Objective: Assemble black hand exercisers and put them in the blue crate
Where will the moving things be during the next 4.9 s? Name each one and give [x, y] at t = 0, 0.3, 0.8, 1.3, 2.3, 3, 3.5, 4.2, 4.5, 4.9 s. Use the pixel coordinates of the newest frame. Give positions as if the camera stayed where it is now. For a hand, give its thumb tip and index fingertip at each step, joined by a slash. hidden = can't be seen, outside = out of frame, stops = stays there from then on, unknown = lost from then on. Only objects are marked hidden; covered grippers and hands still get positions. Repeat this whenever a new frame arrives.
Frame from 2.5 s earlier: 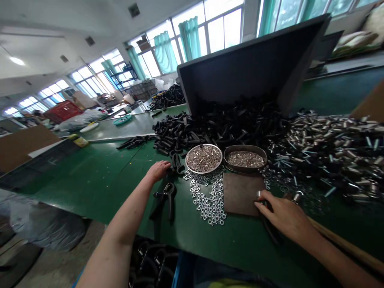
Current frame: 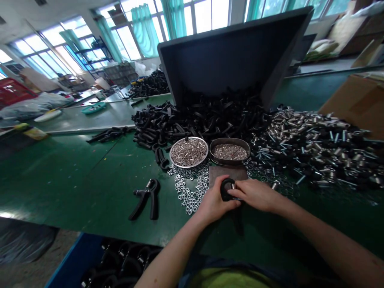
black hand exerciser: [233, 200] [227, 197] [227, 197] [227, 197] [228, 199] [227, 199] [225, 191] [232, 196] stops
wooden-handled hammer: [330, 240] [330, 240] hidden hidden [314, 222] [276, 200] [313, 228] [289, 213] stops
left hand: [239, 204]/[229, 176] [189, 160]/[188, 158] [188, 156]/[188, 156] [190, 154]/[190, 155] [224, 188]/[224, 190] [222, 196]/[218, 186] [219, 194]/[223, 185] [234, 200]/[231, 188] [225, 153]/[228, 151] [227, 153]/[228, 153]
right hand: [229, 189]/[236, 196] [207, 159]/[206, 161] [195, 153]/[194, 152] [230, 171]/[231, 175] [284, 209]/[291, 210] [254, 193]/[242, 183] [284, 216]/[278, 205] [238, 157]/[238, 157] [239, 150]/[237, 151] [245, 160]/[243, 158]

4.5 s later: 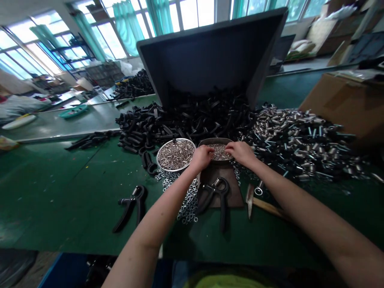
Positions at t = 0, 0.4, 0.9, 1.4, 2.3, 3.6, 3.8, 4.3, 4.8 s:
wooden-handled hammer: [274, 210] [274, 210] [274, 210] [274, 210] [274, 210] [248, 187] [250, 179] [261, 189] [243, 208]
left hand: [213, 154]/[215, 152] [215, 153]/[217, 153] [206, 170]/[203, 167] [216, 191]/[214, 190] [219, 192]/[216, 190] [210, 202]/[218, 188] [210, 202]/[217, 188] [209, 203]/[209, 196] [210, 203]/[210, 200]
right hand: [226, 150]/[225, 151] [231, 160]/[229, 158] [221, 177]/[220, 179] [220, 178]/[220, 178] [221, 179]/[220, 178] [252, 187]/[241, 177] [254, 182]/[242, 171] [266, 191]/[252, 177] [247, 202]/[236, 192]

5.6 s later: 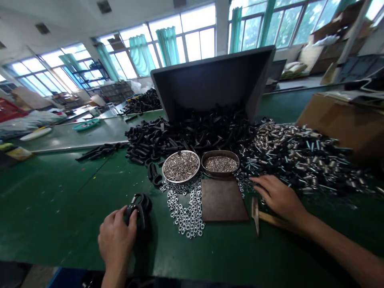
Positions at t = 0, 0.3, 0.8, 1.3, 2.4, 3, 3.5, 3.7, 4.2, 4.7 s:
black hand exerciser: hidden hidden [217, 198] [179, 200] [204, 222] [215, 232] [233, 231] [232, 236] [223, 222] hidden
metal spring: [263, 199] [263, 199] [263, 199] [266, 197] [228, 220] [229, 211] [232, 215] [237, 222] [224, 202] hidden
left hand: [135, 210]/[127, 207] [181, 200]/[179, 193] [221, 196]/[227, 192] [182, 200]/[185, 195] [225, 224]/[222, 219] [229, 221]/[224, 222] [250, 243]/[242, 232] [248, 247]/[239, 241] [220, 201]/[233, 217] unknown
right hand: [256, 186]/[250, 179] [226, 143]/[227, 138] [231, 204]/[228, 201] [267, 195]/[265, 197] [227, 222]/[227, 218] [227, 213]/[224, 207] [231, 216]/[227, 214] [245, 197]/[242, 198] [235, 202]/[235, 205] [230, 209]/[228, 213]

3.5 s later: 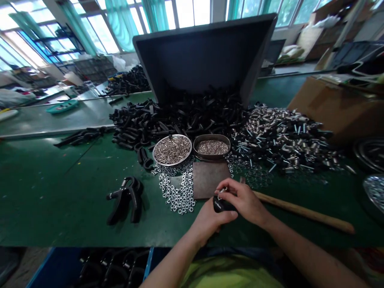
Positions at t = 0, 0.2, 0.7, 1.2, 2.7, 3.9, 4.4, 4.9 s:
black hand exerciser: [221, 206] [220, 211] [213, 199] hidden [205, 194] [208, 186] stops
metal spring: [221, 193] [226, 199] [214, 182] hidden [195, 180] hidden hidden hidden
left hand: [236, 215]/[229, 206] [234, 218]/[227, 214] [210, 180]/[222, 195] unknown
right hand: [220, 193]/[217, 192] [234, 177]/[231, 179] [225, 180]/[224, 184] [219, 188]/[218, 191] [212, 186]/[208, 184] [176, 153]/[174, 154] [209, 175]/[204, 175] [209, 176]/[202, 175]

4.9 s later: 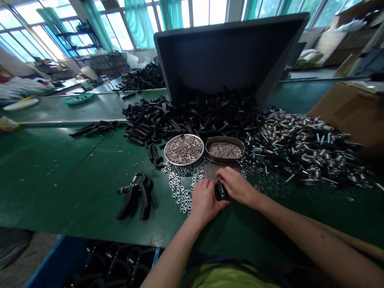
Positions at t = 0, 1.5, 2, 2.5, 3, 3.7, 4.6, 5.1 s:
wooden-handled hammer: [342, 234] [342, 234] [342, 234] [342, 234] [312, 221] [278, 193] [280, 214] [310, 223]
black hand exerciser: [220, 192] [216, 184] [220, 198] [222, 194] [222, 194] [223, 194] [224, 194] [241, 201]
metal spring: hidden [225, 178] [220, 176] [227, 182] [229, 185] [230, 184] [241, 185] [248, 185]
left hand: [227, 203]/[218, 186] [221, 186]/[214, 177] [210, 181]/[218, 185] [232, 204]/[225, 182] [229, 207]/[220, 188] [230, 208]/[221, 189] [230, 207]/[220, 189] [247, 211]/[234, 190]
right hand: [223, 180]/[216, 178] [232, 158]/[228, 156] [227, 183]/[227, 186] [229, 185]/[228, 187] [278, 210]/[282, 207] [263, 190]/[250, 178] [257, 197]/[245, 186] [245, 198]/[238, 188]

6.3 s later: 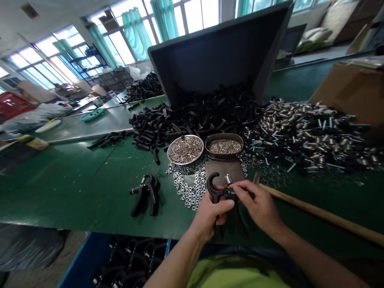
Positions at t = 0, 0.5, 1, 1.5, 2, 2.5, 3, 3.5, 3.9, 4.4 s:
black hand exerciser: [235, 203] [237, 207] [225, 200] [222, 201] [218, 201] [223, 203] [222, 191] stops
metal spring: [229, 179] [230, 184] [219, 182] [217, 185] [218, 187] [223, 191] [222, 178] [222, 178] [222, 178] hidden
black hooked exerciser handle: [213, 190] [217, 193] [207, 191] [205, 192] [204, 196] [213, 198] [213, 188] [213, 188] [213, 188] [212, 194]
left hand: [236, 204]/[224, 192] [242, 207]/[228, 195] [230, 198]/[213, 178] [224, 201]/[203, 173] [224, 205]/[206, 179] [228, 210]/[216, 181] [193, 161]/[192, 158] [184, 154]/[185, 154] [201, 169]/[201, 172] [216, 182]/[215, 185]
right hand: [235, 186]/[230, 188] [234, 193]/[231, 196] [238, 192]/[235, 191] [228, 188]/[225, 191] [214, 192]/[216, 196] [219, 191]/[221, 193] [211, 161]/[212, 164] [193, 149]/[192, 149] [220, 166]/[218, 169] [219, 174]/[215, 171]

